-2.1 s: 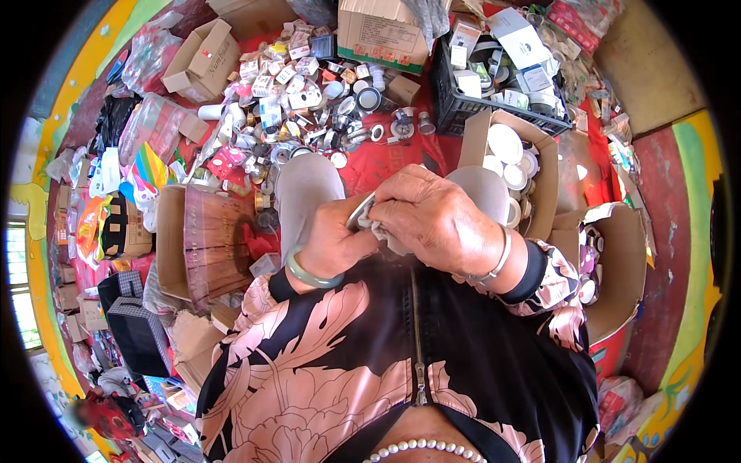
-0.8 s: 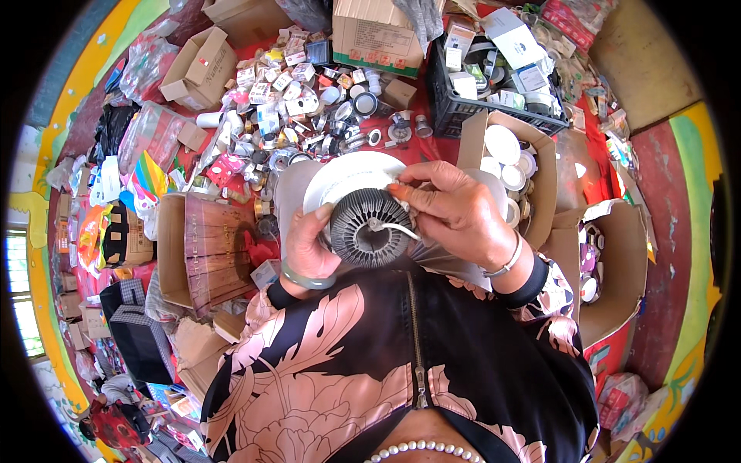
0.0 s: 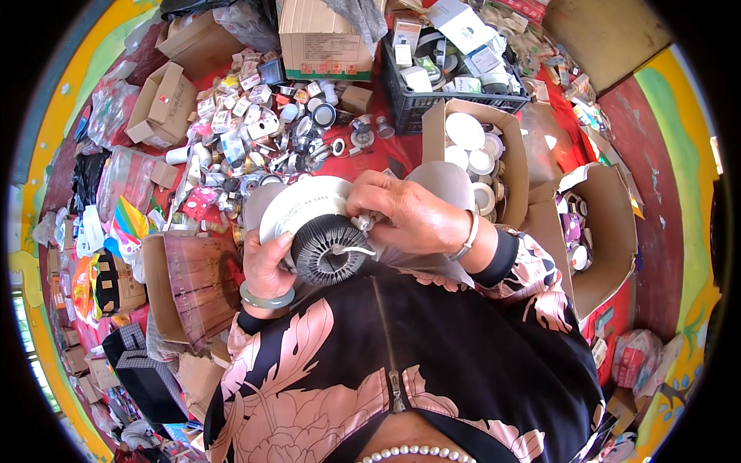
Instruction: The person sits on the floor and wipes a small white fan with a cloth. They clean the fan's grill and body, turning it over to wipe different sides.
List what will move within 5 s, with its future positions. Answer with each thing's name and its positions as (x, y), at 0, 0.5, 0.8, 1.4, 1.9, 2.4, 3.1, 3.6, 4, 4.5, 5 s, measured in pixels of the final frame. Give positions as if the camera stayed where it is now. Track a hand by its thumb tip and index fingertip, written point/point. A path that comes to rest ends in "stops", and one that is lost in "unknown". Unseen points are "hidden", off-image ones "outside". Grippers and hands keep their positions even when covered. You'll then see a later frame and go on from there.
round white fan-like fixture with dark fins: (316, 231) (319, 220) (297, 207) (309, 198) (309, 182) (315, 187) (305, 171) (340, 188) (317, 177) (375, 241) (350, 186)
small white cloth: (364, 221) (367, 198) (451, 140) (347, 198) (334, 222) (364, 172) (323, 224) (386, 169) (360, 202) (392, 207) (410, 183)
left hand: (285, 236)/(297, 209) (277, 224)/(292, 203) (241, 217)/(263, 188) (259, 202)/(278, 180) (264, 185)/(280, 166) (257, 194)/(278, 167) (263, 177)/(284, 155) (281, 189)/(304, 169) (262, 187)/(285, 163) (355, 232)/(370, 217) (305, 222)/(323, 180)
right hand: (377, 227)/(356, 216) (377, 197)/(369, 177) (462, 140)/(457, 109) (355, 178)/(347, 168) (350, 206)/(342, 191) (371, 174)/(361, 159) (340, 229)/(323, 209) (391, 146)/(381, 136) (381, 191)/(372, 179) (381, 193)/(363, 183) (404, 161)/(395, 151)

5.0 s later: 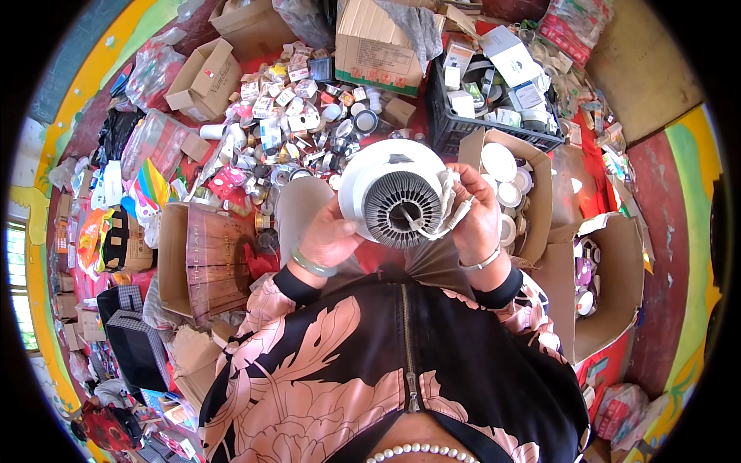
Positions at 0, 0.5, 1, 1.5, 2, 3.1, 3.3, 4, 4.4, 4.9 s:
round white fan-like fixture with dark fins: (396, 193) (400, 239) (378, 215) (387, 228) (392, 233) (395, 253) (390, 259) (365, 218) (365, 228) (370, 228)
small white cloth: (450, 201) (428, 222) (464, 186) (425, 214) (427, 214) (433, 239) (437, 258) (458, 186) (426, 220) (421, 216)
left hand: (347, 219)/(370, 182) (379, 244)/(393, 219) (352, 202)/(370, 189) (385, 234)/(384, 216) (385, 230)/(388, 218) (386, 232)/(397, 232) (380, 241)/(393, 238) (328, 206)/(350, 193) (333, 218)/(351, 199) (358, 233)/(364, 214)
right hand: (449, 180)/(442, 169) (422, 207)/(412, 195) (477, 171)/(469, 151) (424, 213)/(416, 198) (425, 216)/(418, 200) (423, 226)/(420, 217) (429, 242)/(419, 226) (465, 168)/(470, 149) (433, 221)/(423, 208) (427, 222)/(417, 209)

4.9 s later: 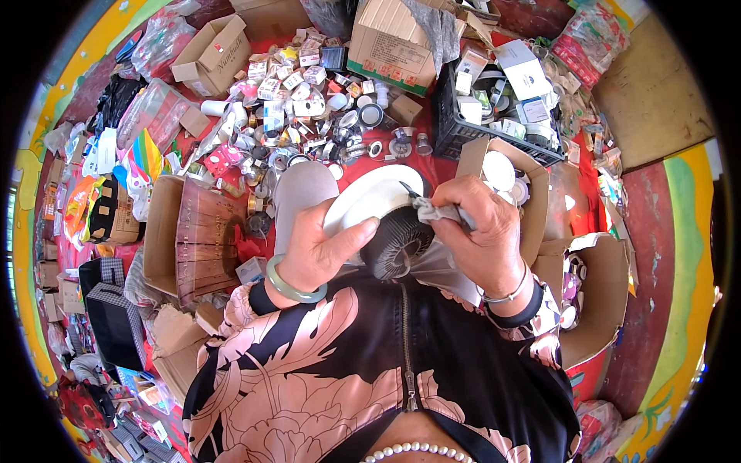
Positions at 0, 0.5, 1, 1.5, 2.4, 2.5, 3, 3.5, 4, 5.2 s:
round white fan-like fixture with dark fins: (382, 219) (388, 221) (392, 231) (387, 222) (363, 208) (368, 211) (384, 222) (389, 229) (397, 250) (401, 266)
small white cloth: (437, 212) (430, 212) (436, 236) (444, 237) (479, 224) (482, 214) (430, 232) (455, 202) (437, 233) (408, 237)
left hand: (370, 223)/(376, 204) (383, 237)/(379, 213) (383, 242)/(383, 225) (374, 229)/(375, 211) (333, 200)/(346, 184) (334, 199)/(349, 184) (376, 228)/(379, 212) (380, 236)/(381, 215) (384, 249)/(387, 234) (389, 254)/(396, 242)
right hand: (441, 219)/(434, 204) (433, 215)/(426, 205) (442, 230)/(435, 224) (437, 216)/(436, 204) (477, 210)/(472, 198) (485, 205)/(480, 188) (429, 212)/(418, 201) (456, 182)/(452, 172) (433, 218)/(425, 208) (412, 218)/(400, 211)

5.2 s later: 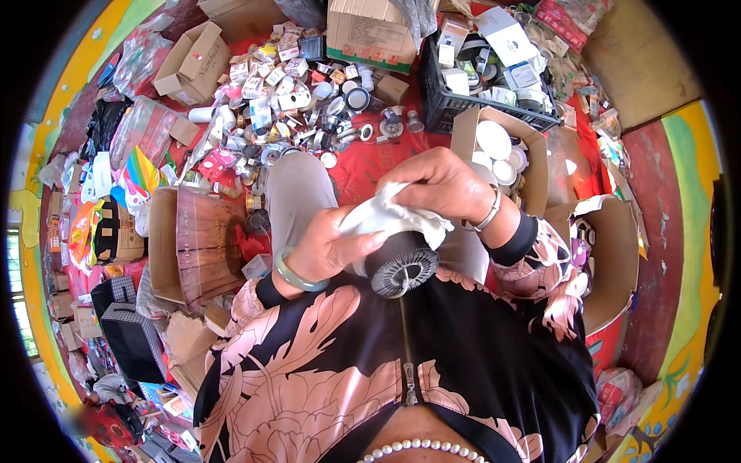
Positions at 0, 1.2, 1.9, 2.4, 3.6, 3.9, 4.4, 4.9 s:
round white fan-like fixture with dark fins: (395, 247) (354, 186) (361, 153) (357, 131) (356, 165) (357, 166) (361, 160) (359, 172)
small white cloth: (399, 215) (461, 164) (360, 172) (345, 171) (354, 153) (348, 160) (444, 149) (421, 143)
left hand: (380, 235)/(388, 222) (331, 176)/(334, 162) (333, 148)/(346, 138) (313, 141)/(343, 129) (331, 152)/(351, 141) (333, 159)/(349, 145) (320, 153)/(340, 141) (328, 161)/(346, 152)
right hand: (402, 195)/(389, 189) (468, 150)/(452, 130) (371, 203)/(360, 177) (367, 197)/(355, 167) (357, 154)/(354, 121) (359, 174)/(356, 142) (474, 130)/(456, 127) (365, 169)/(363, 165)

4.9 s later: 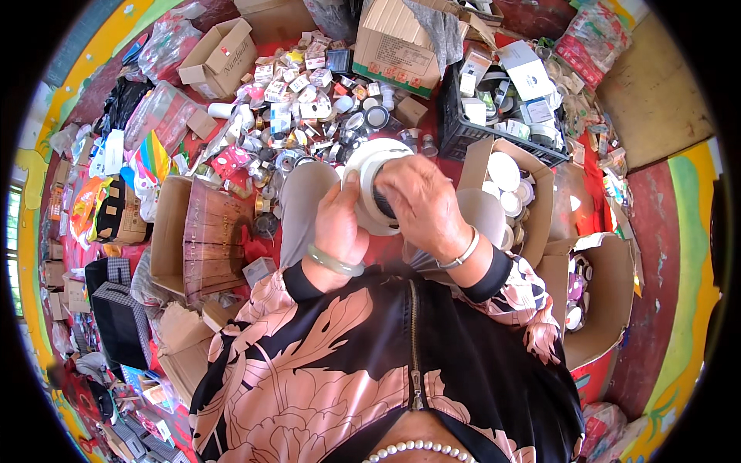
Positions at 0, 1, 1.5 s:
small white cloth: (442, 167) (407, 154) (386, 164)
left hand: (350, 173)/(367, 167) (347, 175)/(364, 169) (336, 171)/(351, 157)
right hand: (387, 186)/(387, 182) (426, 197)/(407, 190) (417, 201)/(400, 190)

